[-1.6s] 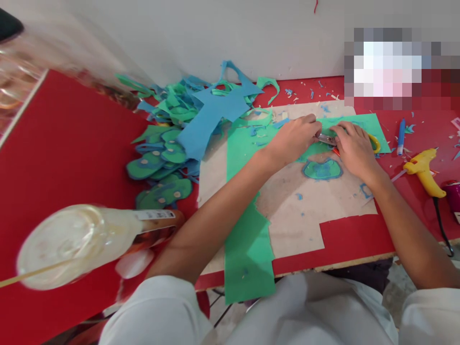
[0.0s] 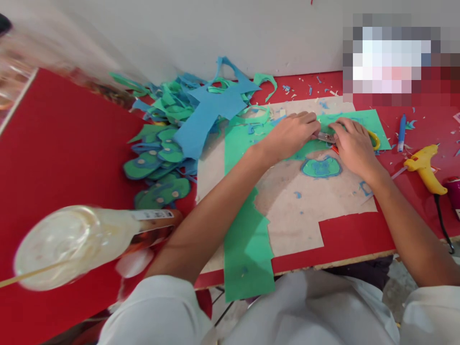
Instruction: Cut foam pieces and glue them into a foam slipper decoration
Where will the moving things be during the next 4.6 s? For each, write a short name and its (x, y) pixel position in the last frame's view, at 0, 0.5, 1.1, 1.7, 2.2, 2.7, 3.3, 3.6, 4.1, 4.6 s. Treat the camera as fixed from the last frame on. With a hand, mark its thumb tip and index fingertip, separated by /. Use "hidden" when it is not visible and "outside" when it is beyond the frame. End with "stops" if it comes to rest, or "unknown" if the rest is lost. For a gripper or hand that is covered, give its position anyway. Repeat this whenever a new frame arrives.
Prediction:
left hand: (314, 132)/(316, 135) (302, 116)/(307, 121) (283, 110)/(295, 101) (304, 130)/(307, 133) (306, 127)/(308, 132) (302, 128)/(305, 132) (304, 128)/(305, 131) (302, 128)/(310, 131) (304, 142)/(302, 145) (308, 161)/(311, 161)
right hand: (337, 137)/(324, 127) (336, 136)/(325, 127) (336, 135)/(325, 127) (336, 136)/(325, 127) (336, 136)/(326, 127) (336, 136)/(325, 127) (336, 136)/(325, 127) (336, 137)/(324, 128) (351, 128)/(341, 129) (333, 146)/(325, 147)

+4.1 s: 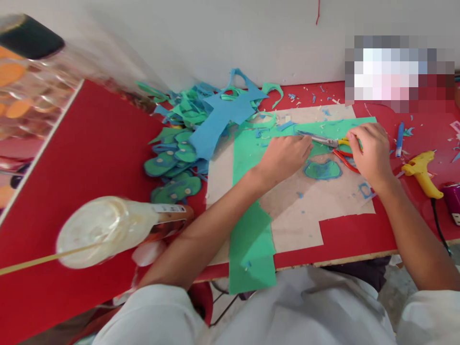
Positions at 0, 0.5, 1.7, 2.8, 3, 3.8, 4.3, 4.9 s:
green foam scrap with a cut-out hole: hidden hidden hidden (311, 130) (310, 148) (386, 118) (298, 120) (316, 133)
left hand: (306, 146)/(305, 148) (310, 164)/(313, 164) (314, 164)/(317, 161) (317, 113)/(304, 124) (320, 116)/(304, 130) (301, 144)/(301, 145) (298, 126)/(307, 131) (316, 121)/(304, 126)
right hand: (350, 134)/(342, 134) (333, 149)/(326, 151) (336, 150)/(334, 156) (311, 170)/(309, 136) (310, 160)/(311, 158) (374, 118)/(375, 123) (353, 136)/(339, 127) (327, 147)/(323, 166)

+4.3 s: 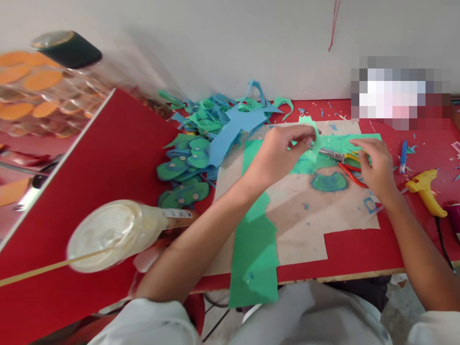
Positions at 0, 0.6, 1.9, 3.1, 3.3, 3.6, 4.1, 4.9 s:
green foam scrap with a cut-out hole: (309, 136) (326, 149) (343, 162) (340, 160) (340, 160) (340, 160) (342, 157) (359, 154)
left hand: (310, 141)/(317, 146) (327, 139)/(315, 142) (331, 163)/(339, 165) (338, 197)/(328, 206) (337, 199)/(327, 208) (340, 197)/(326, 206) (344, 199)/(311, 218) (349, 195)/(322, 210)
right hand: (358, 151)/(346, 143) (337, 163)/(330, 180) (348, 158)/(347, 170) (342, 161)/(344, 173) (343, 162)/(344, 173) (343, 162)/(344, 174) (345, 160)/(346, 171) (365, 146)/(363, 155)

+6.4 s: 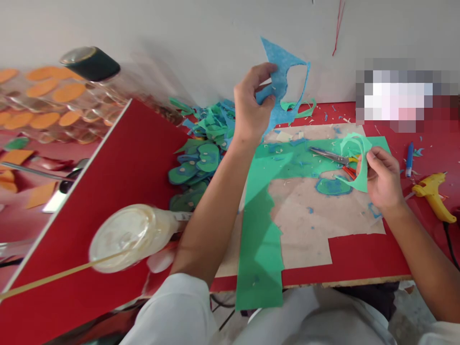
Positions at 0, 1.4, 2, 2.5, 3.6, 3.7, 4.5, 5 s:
scissors with orange and yellow handles: (345, 161) (345, 161) (345, 161) (345, 161) (345, 161) (345, 161) (348, 156) (350, 153)
green foam scrap with a cut-out hole: (361, 160) (334, 169) (301, 89) (331, 149) (303, 136) (300, 133) (315, 111) (304, 84)
large blue foam offcut: (279, 84) (239, 135) stops
left hand: (280, 89)/(277, 69) (335, 147)/(336, 157) (275, 82)/(280, 83) (326, 128)/(322, 136) (294, 125)/(300, 125) (289, 127)/(294, 127) (294, 106)/(297, 113) (285, 86)/(269, 77)
right hand: (365, 151)/(367, 164) (332, 177)/(337, 178) (364, 149)/(367, 152) (349, 162)/(351, 143) (356, 169)/(356, 164) (358, 171)/(358, 162) (363, 165)/(362, 152) (351, 167)/(357, 154)

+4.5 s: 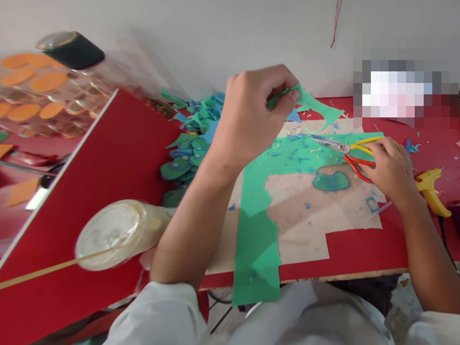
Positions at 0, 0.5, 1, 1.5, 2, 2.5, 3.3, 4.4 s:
scissors with orange and yellow handles: (346, 150) (348, 147) (346, 150) (341, 157) (367, 147) (366, 154) hidden (337, 169)
green foam scrap with a cut-out hole: (313, 103) (301, 73) (258, 2) (290, 67) (306, 119) (332, 154) (330, 127) (327, 103)
left hand: (291, 98)/(295, 106) (282, 76)/(264, 64) (253, 18)/(222, 33) (295, 72)/(295, 89) (308, 93)/(299, 114) (330, 121)/(322, 134) (325, 124)/(319, 131) (324, 105)/(322, 114)
right hand: (361, 161)/(360, 148) (349, 163)/(355, 150) (337, 171)/(354, 161) (344, 183)/(337, 177) (365, 170)/(341, 169) (334, 179)/(345, 168) unknown

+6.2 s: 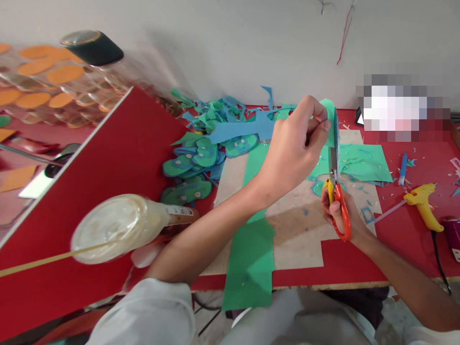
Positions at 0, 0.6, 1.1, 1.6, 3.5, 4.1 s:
green foam scrap with a cut-out hole: (328, 120) (328, 115) (329, 115) (322, 108) (333, 116) (329, 119)
left hand: (326, 123)/(328, 130) (329, 130)/(328, 134) (331, 115)/(323, 129) (330, 114)/(321, 112) (332, 127)/(327, 118) (332, 127)/(323, 129)
right hand: (332, 203)/(323, 204) (334, 201)/(326, 205) (324, 197)/(327, 205) (322, 199)/(323, 205) unknown

